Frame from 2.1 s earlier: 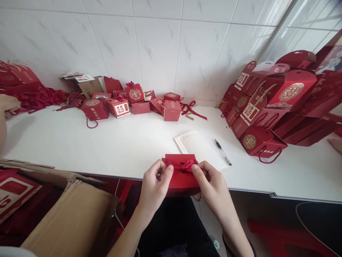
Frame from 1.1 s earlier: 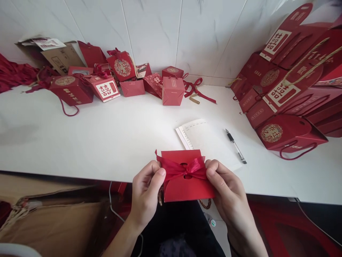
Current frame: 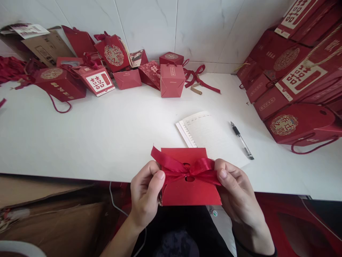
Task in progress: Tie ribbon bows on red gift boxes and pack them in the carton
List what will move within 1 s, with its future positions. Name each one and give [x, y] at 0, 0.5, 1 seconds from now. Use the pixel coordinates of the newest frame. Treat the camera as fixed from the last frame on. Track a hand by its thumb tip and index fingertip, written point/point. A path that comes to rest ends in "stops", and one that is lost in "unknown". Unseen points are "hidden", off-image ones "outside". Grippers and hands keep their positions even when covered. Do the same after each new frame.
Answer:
red gift box with ribbon bow: [188, 176] [187, 177] [167, 185]
left hand: [160, 170]/[154, 190] [148, 193]/[146, 175] [178, 210]/[138, 162]
right hand: [219, 167]/[223, 185] [241, 170]/[219, 177] [196, 199]/[194, 189]

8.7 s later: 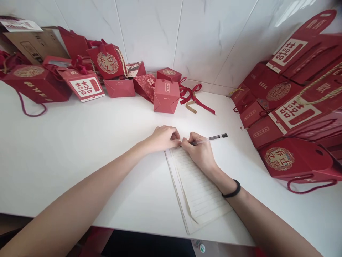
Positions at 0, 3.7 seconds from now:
clear pen with black grip: [207, 139] [220, 142]
left hand: [181, 143]/[177, 141] [203, 133]/[200, 133]
right hand: [185, 141]/[195, 147] [197, 134]/[201, 141]

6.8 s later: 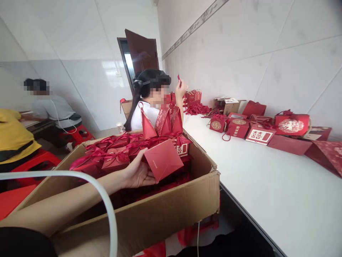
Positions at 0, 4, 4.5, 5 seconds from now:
left hand: [149, 148]/[163, 164] [278, 184]/[270, 180] outside outside
right hand: [196, 89]/[189, 100] outside outside outside

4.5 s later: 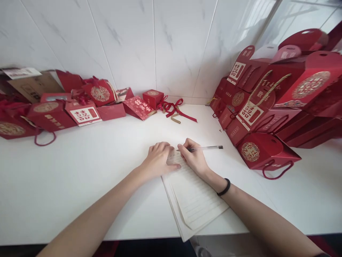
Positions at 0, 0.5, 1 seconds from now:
clear pen with black grip: [203, 148] [196, 146] [195, 146]

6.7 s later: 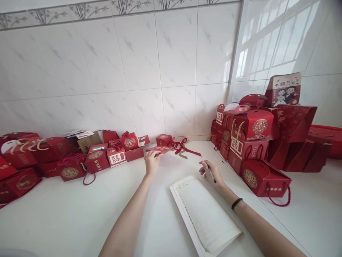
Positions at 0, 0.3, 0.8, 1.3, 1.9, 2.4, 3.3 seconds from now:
clear pen with black grip: [210, 172] [204, 144] [207, 155] [206, 161] [198, 165] [200, 167] [199, 169]
red floral gift pouch with gold strap: [159, 150] [174, 146] [179, 176] [182, 171] [176, 178] [175, 176] [174, 175]
left hand: [160, 154]/[161, 153] [158, 130]/[159, 134] [175, 143]/[173, 142] [174, 146]/[185, 136] [170, 150]/[184, 136] stops
right hand: [202, 161]/[200, 166] [189, 132]/[193, 130] [183, 135]/[187, 132] [187, 133]/[189, 131] [178, 142]/[189, 145] [183, 144]/[189, 146] [182, 145]/[186, 146]

